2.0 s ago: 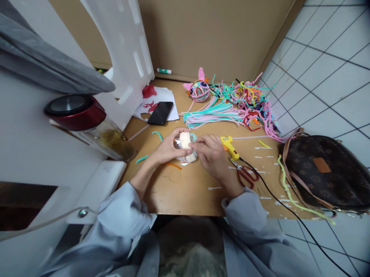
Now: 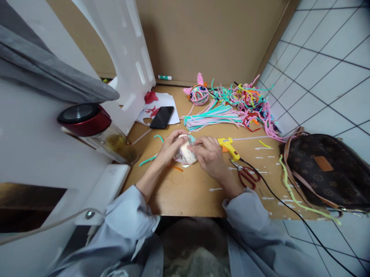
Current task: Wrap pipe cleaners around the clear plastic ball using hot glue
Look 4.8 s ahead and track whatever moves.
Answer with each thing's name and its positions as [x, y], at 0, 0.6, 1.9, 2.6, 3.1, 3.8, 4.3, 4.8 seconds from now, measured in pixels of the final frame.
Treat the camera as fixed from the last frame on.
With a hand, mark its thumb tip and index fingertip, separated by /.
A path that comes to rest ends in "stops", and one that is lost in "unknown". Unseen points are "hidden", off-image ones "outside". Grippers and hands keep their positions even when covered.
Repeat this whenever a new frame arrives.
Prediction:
left hand: [187, 139]/[186, 137] [188, 144]/[187, 136] [190, 146]/[189, 138] [191, 148]/[189, 137] [192, 147]/[188, 143] [191, 151]/[192, 146] [194, 170]/[192, 146] [194, 173]/[193, 143]
right hand: [193, 149]/[186, 150] [195, 149]/[186, 149] [186, 163]/[189, 133] [186, 164]/[187, 140] [186, 163]/[188, 140] [187, 161]/[188, 139] [188, 160]/[189, 140] [186, 158]/[190, 138]

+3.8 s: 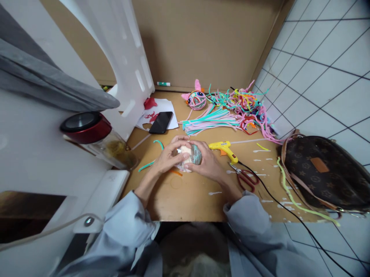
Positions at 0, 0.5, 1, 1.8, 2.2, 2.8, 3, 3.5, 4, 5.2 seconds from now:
left hand: [189, 156]/[190, 151] [192, 175]/[191, 150] [192, 178]/[191, 147] [191, 164]/[190, 143] [191, 166]/[191, 143] [194, 171]/[195, 149] [193, 169]/[194, 147] [193, 166]/[193, 145] stops
right hand: [186, 166]/[187, 144] [186, 165]/[188, 144] [185, 163]/[189, 142] [190, 152]/[194, 138] [197, 149]/[192, 145] [198, 147]/[193, 145] [199, 146]/[193, 144] [204, 146]/[199, 144] [228, 108]/[225, 113] [233, 125]/[228, 123]

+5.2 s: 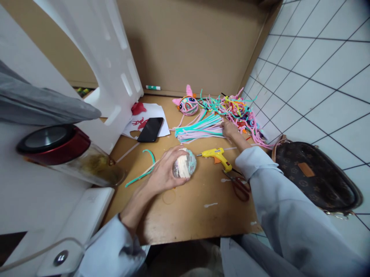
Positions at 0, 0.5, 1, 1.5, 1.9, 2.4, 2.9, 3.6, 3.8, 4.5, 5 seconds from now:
clear plastic ball partly wrapped in pipe cleaners: [184, 164] [184, 164] [184, 164] [183, 163] [183, 163] [174, 154] [177, 156] [179, 160] stops
yellow hot glue gun: [217, 155] [217, 155] [217, 155] [217, 155] [217, 155] [217, 155] [216, 157] [213, 152] [212, 154] [208, 157] [208, 157]
cream pipe cleaner: hidden hidden [221, 62] [296, 134] [269, 164] [176, 199] stops
left hand: [187, 177]/[187, 155] [187, 176]/[187, 155] [188, 176]/[187, 154] [187, 175]/[185, 153] [187, 174]/[183, 152] [180, 164]/[172, 144] [183, 167]/[176, 147] [185, 170]/[180, 149] stops
right hand: [225, 131]/[220, 128] [231, 123]/[228, 122] [250, 95]/[244, 96] [214, 124]/[214, 126] [205, 146]/[202, 147] [201, 155]/[191, 145] [214, 158]/[221, 155] [209, 153]/[218, 147] [208, 154]/[216, 149] [206, 155]/[213, 152] [207, 156]/[212, 152]

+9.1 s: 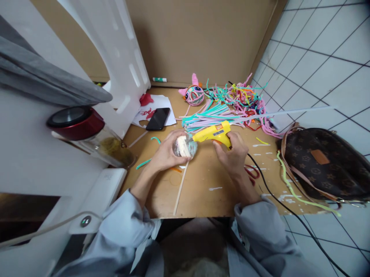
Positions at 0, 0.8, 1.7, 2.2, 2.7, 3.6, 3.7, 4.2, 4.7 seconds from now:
clear plastic ball partly wrapped in pipe cleaners: [185, 146] [174, 136] [179, 141] [183, 145] stops
yellow hot glue gun: [216, 132] [224, 139] stops
cream pipe cleaner: [182, 180] [182, 180] [232, 128] [229, 192] [215, 195] [221, 197] [220, 197] [218, 197] [216, 196]
left hand: [190, 158]/[187, 136] [183, 145]/[171, 126] [184, 148]/[176, 130] [188, 152]/[182, 133] stops
right hand: [215, 140]/[221, 136] [224, 142]/[231, 140] [213, 141]/[209, 140] [205, 156]/[202, 156] [200, 160]/[194, 157] [196, 161]/[188, 157] [197, 161]/[188, 156] [198, 160]/[188, 159] [199, 161]/[188, 160]

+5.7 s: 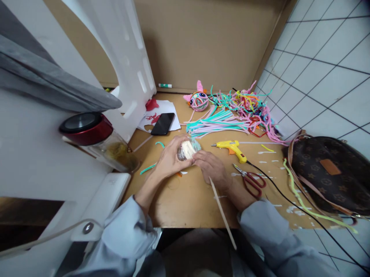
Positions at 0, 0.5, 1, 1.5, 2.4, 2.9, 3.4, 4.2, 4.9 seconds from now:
cream pipe cleaner: [217, 199] [218, 200] [218, 197] [218, 202] [217, 203] [217, 204] [216, 204] [210, 196] [208, 202]
left hand: [193, 159]/[190, 141] [194, 160]/[191, 142] [194, 161]/[192, 142] [194, 160]/[191, 143] [194, 160]/[192, 144] [195, 161]/[194, 144] [197, 168]/[195, 142] [193, 164]/[189, 141] [194, 166]/[189, 143]
right hand: [200, 166]/[191, 167] [199, 165]/[191, 165] [201, 162]/[191, 156] [198, 162]/[190, 156] [198, 162]/[189, 158] [198, 163]/[190, 156] [197, 161]/[189, 156] [194, 163]/[190, 153] [202, 158]/[196, 152]

